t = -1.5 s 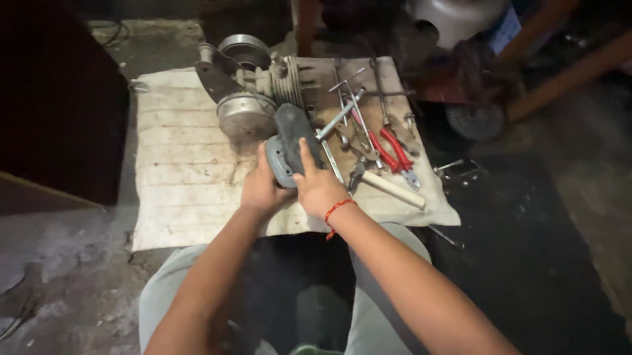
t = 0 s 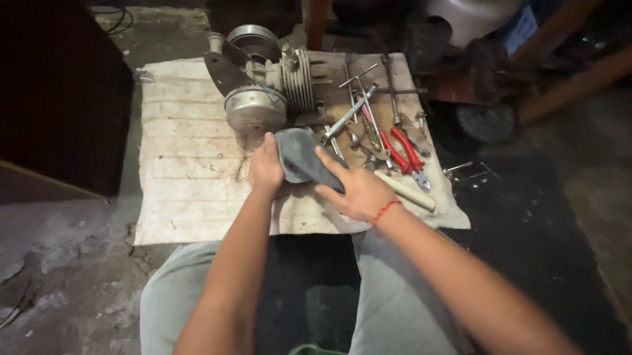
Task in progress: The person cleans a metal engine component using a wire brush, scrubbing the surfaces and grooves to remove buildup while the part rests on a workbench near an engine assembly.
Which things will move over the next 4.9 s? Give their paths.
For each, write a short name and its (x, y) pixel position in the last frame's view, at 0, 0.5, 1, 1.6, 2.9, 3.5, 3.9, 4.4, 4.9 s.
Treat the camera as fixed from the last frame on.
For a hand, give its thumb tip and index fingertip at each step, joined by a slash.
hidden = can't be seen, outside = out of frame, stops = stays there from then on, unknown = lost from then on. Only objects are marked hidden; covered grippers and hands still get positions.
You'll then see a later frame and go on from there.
dark-backed wire brush: (318, 169) (317, 174) (326, 172) (346, 160) (303, 158) (313, 195) (318, 174) (331, 174) (300, 163)
finned metal cylinder head: (292, 155) (295, 158) (300, 159) (299, 159) (285, 161) (296, 154) (291, 157) (294, 159) (283, 168)
right hand: (323, 190)/(322, 151) (317, 198)/(322, 152) (327, 192)/(326, 147) (354, 147)/(343, 148) (295, 176)/(306, 137) (310, 215)/(320, 169) (310, 188)/(317, 147) (330, 190)/(340, 159) (293, 182)/(325, 151)

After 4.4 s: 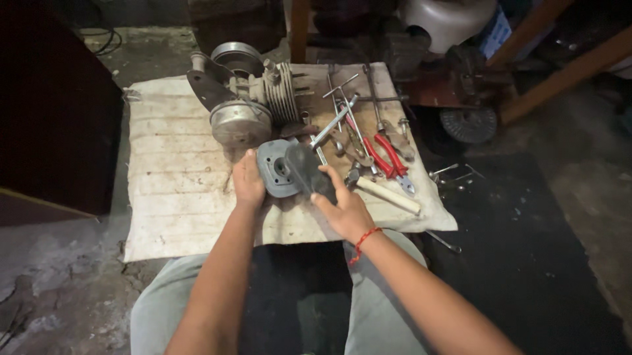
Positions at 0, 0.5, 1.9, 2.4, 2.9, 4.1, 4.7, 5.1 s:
dark-backed wire brush: (315, 181) (284, 172) (305, 201) (314, 183) (343, 166) (323, 167) stops
finned metal cylinder head: (280, 168) (270, 177) (282, 164) (282, 169) (285, 168) (294, 154) (285, 169) (282, 169)
left hand: (251, 152)/(271, 153) (251, 152)/(269, 158) (253, 154)/(271, 158) (254, 153)/(272, 156) (258, 154)/(266, 152) (294, 169)/(287, 136) (294, 191)/(290, 156) (286, 206)/(252, 144)
right hand: (315, 198)/(324, 166) (278, 191)/(309, 159) (294, 223)/(322, 199) (302, 199)/(326, 184) (342, 157)/(336, 174) (302, 190)/(305, 182) (302, 191)/(306, 185) (300, 190)/(308, 177)

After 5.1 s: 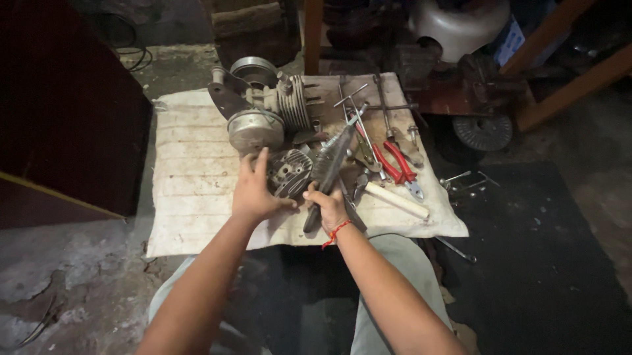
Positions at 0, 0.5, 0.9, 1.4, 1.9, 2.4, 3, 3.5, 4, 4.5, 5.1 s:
dark-backed wire brush: (329, 172) (323, 170) (321, 174) (321, 174) (319, 175) (310, 169) (291, 175) (311, 195) (306, 182) (309, 188) (328, 168)
finned metal cylinder head: (290, 174) (285, 175) (278, 170) (277, 172) (279, 178) (285, 175) (282, 181) (290, 172) (284, 179) (290, 183) (290, 172)
left hand: (294, 208)/(262, 150) (292, 203)/(262, 161) (281, 193)/(264, 150) (277, 185)/(257, 156) (254, 161)/(254, 156) (263, 162)/(267, 165) (261, 155)/(269, 169) (267, 159)/(271, 160) (262, 159)/(275, 166) (271, 156)/(275, 163) (268, 158)/(274, 165)
right hand: (307, 193)/(316, 181) (308, 194)/(318, 175) (309, 195)/(317, 174) (310, 194)/(317, 170) (307, 196)/(314, 172) (294, 193)/(313, 156) (285, 192)/(308, 156) (308, 212)/(328, 177) (299, 192)/(318, 167) (307, 189)/(316, 174) (322, 184)/(336, 160)

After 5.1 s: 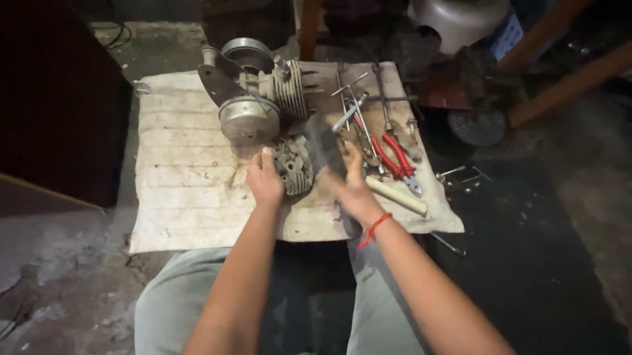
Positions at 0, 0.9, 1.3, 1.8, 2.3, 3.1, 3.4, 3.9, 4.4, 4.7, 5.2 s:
dark-backed wire brush: (331, 163) (324, 212) (297, 165) (309, 211) (308, 159) (299, 158) (311, 197) (311, 157) (339, 213) (305, 152) (335, 174)
left hand: (266, 150)/(272, 157) (258, 150)/(263, 157) (259, 150)/(255, 150) (263, 153)/(266, 155) (265, 152)/(259, 152) (263, 155)/(262, 155) (266, 153)/(270, 159) stops
right hand: (325, 180)/(339, 155) (345, 249)/(331, 186) (309, 204)/(312, 139) (332, 247)/(321, 183) (327, 196)/(320, 139) (310, 196)/(315, 135) (332, 241)/(329, 178) (316, 188)/(332, 132) (355, 247)/(353, 184) (312, 187)/(325, 131) (347, 217)/(356, 159)

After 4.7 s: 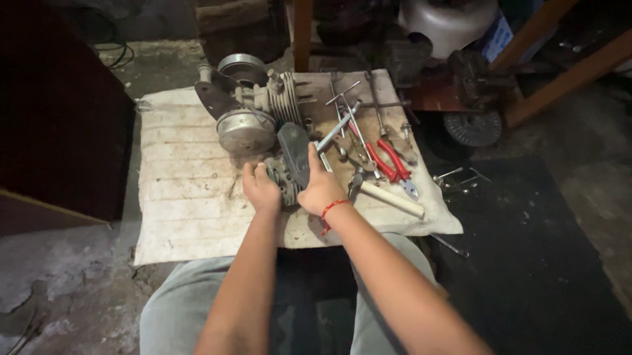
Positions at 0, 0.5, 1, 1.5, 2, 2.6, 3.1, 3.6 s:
dark-backed wire brush: (298, 160) (329, 180) (316, 203) (308, 161) (333, 187) (330, 225) (296, 169) (295, 168)
left hand: (261, 164)/(265, 166) (261, 164)/(265, 167) (263, 163)/(263, 166) (265, 167)/(266, 169) (262, 167)/(266, 169) (262, 165)/(266, 167) (261, 167)/(264, 169) (293, 194)/(269, 154)
right hand: (307, 193)/(317, 138) (342, 222)/(349, 164) (323, 245)/(336, 189) (308, 192)/(331, 142) (341, 226)/(355, 172) (344, 256)/(348, 201) (305, 210)/(318, 149) (303, 206)/(319, 154)

